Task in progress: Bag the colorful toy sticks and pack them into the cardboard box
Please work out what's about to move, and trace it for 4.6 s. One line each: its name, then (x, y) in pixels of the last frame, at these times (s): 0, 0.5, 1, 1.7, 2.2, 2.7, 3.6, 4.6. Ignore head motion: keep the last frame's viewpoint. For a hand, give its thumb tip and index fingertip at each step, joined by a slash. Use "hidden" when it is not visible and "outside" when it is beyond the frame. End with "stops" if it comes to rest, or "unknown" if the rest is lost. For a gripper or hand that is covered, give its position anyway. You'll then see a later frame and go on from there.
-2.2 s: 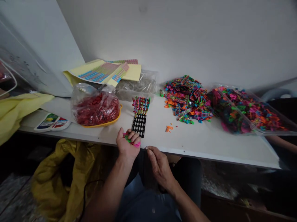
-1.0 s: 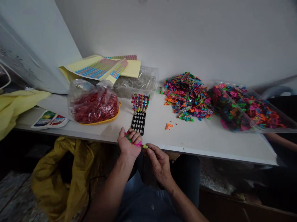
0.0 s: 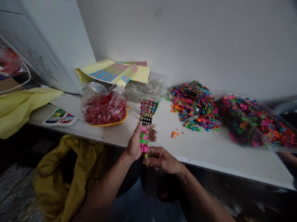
pink and green toy skateboard: (144, 139) (155, 114) (148, 109) hidden hidden hidden hidden hidden
yellow-green toy stick: (146, 159) (147, 118) hidden hidden hidden hidden hidden hidden
orange toy skateboard: hidden hidden hidden hidden (174, 107) (182, 117) (154, 144) (139, 143)
left hand: (139, 122)/(151, 128) (145, 135)/(143, 131) (145, 135)/(143, 131) (145, 135)/(142, 131) (144, 136)/(144, 132) (164, 134)/(162, 135) (160, 136)/(161, 137) (136, 132)/(135, 136)
right hand: (146, 162)/(146, 162) (145, 117)/(145, 118) (143, 118)/(144, 118) (178, 109)/(175, 106) (180, 108)/(178, 106) (185, 121)/(183, 120) (189, 126)/(191, 122) (187, 128)/(185, 128)

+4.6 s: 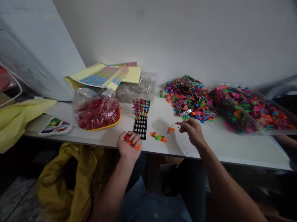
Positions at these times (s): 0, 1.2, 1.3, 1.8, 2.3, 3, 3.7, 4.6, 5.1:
orange toy skateboard: (132, 142) (134, 145) (133, 146) (157, 116) (149, 111) (144, 109) hidden hidden hidden
thin reddish toy stick: (179, 123) (145, 151) (143, 152) (147, 125) (142, 117) hidden hidden hidden hidden
orange and green toy skateboard: (158, 137) (158, 137) (158, 137) (158, 137) (158, 137) (158, 137) (158, 137) (147, 147) (138, 147)
left hand: (129, 131)/(128, 135) (129, 134)/(131, 140) (128, 133)/(131, 140) (139, 130)/(137, 126) (141, 134)/(139, 131) (141, 134)/(139, 131) (142, 135)/(139, 132) (145, 130)/(148, 136) (134, 131)/(138, 137)
right hand: (179, 122)/(178, 123) (148, 155)/(143, 152) (146, 154)/(141, 152) (145, 127)/(145, 128) (142, 117)/(143, 119) (139, 117)/(140, 119) (169, 131)/(170, 128) (157, 153)/(155, 150) (189, 119)/(187, 118)

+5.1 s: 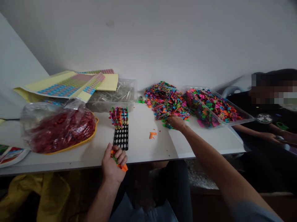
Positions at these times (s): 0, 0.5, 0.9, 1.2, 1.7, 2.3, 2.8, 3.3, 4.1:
orange and green toy skateboard: (119, 160) (120, 157) (116, 153) (115, 154) (116, 155) (116, 156) (116, 160) (116, 161) (138, 120)
blue and yellow toy stick: hidden (159, 135) (133, 160) (128, 163) (126, 166) (126, 167) (123, 170) (122, 176) (125, 126)
left hand: (113, 144)/(116, 150) (110, 144)/(112, 148) (103, 143)/(105, 148) (100, 145)/(103, 150) (102, 146)/(105, 150) (99, 144)/(106, 150) (103, 150)/(106, 156) (107, 146)/(109, 153) (122, 145)/(120, 141)
right hand: (169, 122)/(167, 121) (163, 135)/(163, 134) (137, 164)/(136, 158) (133, 168)/(130, 163) (131, 173)/(126, 166) (131, 175)/(125, 166) (129, 178)/(122, 170) (125, 176)/(119, 169) (123, 127)/(123, 126)

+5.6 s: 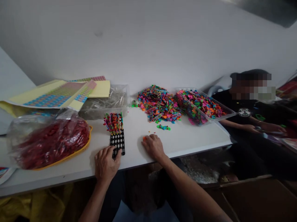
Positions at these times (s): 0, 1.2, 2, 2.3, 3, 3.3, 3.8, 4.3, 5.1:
black perforated stick rack: (117, 142) (117, 142) (118, 142) (118, 142) (118, 141) (118, 142) (115, 144) (111, 147) (109, 147)
small orange plastic piece: (145, 139) (145, 139) (145, 139) (145, 139) (145, 139) (146, 139) (134, 116) stops
green and blue toy skateboard: (163, 127) (163, 127) (160, 122) (160, 122) (164, 127) stops
left hand: (120, 150)/(117, 147) (120, 150)/(117, 147) (120, 150)/(117, 147) (120, 150)/(117, 147) (120, 150)/(117, 147) (120, 150)/(117, 147) (118, 151)/(117, 148) (113, 154)/(113, 151) (113, 159)/(105, 149)
right hand: (143, 142)/(145, 139) (150, 130)/(151, 131) (157, 122)/(158, 124) (159, 122)/(158, 121) (169, 121)/(167, 126) (148, 143)/(148, 143) (142, 122)/(141, 123) unknown

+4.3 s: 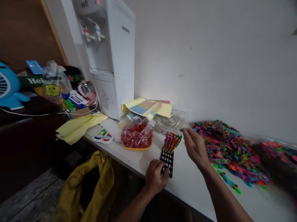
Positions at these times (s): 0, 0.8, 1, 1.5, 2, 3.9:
clear bag of red pieces: (137, 134) (137, 134) (137, 134) (137, 134) (137, 135) (144, 167)
yellow basket of colorful beads: (137, 145) (137, 145) (137, 145) (137, 145) (138, 146) (149, 186)
left hand: (167, 170)/(168, 167) (167, 174)/(163, 161) (169, 176)/(168, 163) (126, 144)/(125, 143) (124, 147)/(127, 144) (137, 177)/(136, 163)

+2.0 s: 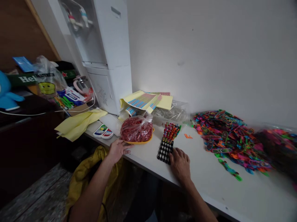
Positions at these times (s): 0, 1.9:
clear bag of red pieces: (136, 129) (145, 160)
yellow basket of colorful beads: (138, 140) (149, 178)
left hand: (125, 141)/(127, 139) (137, 170)/(137, 156)
right hand: (172, 154)/(173, 149) (182, 146)/(171, 144)

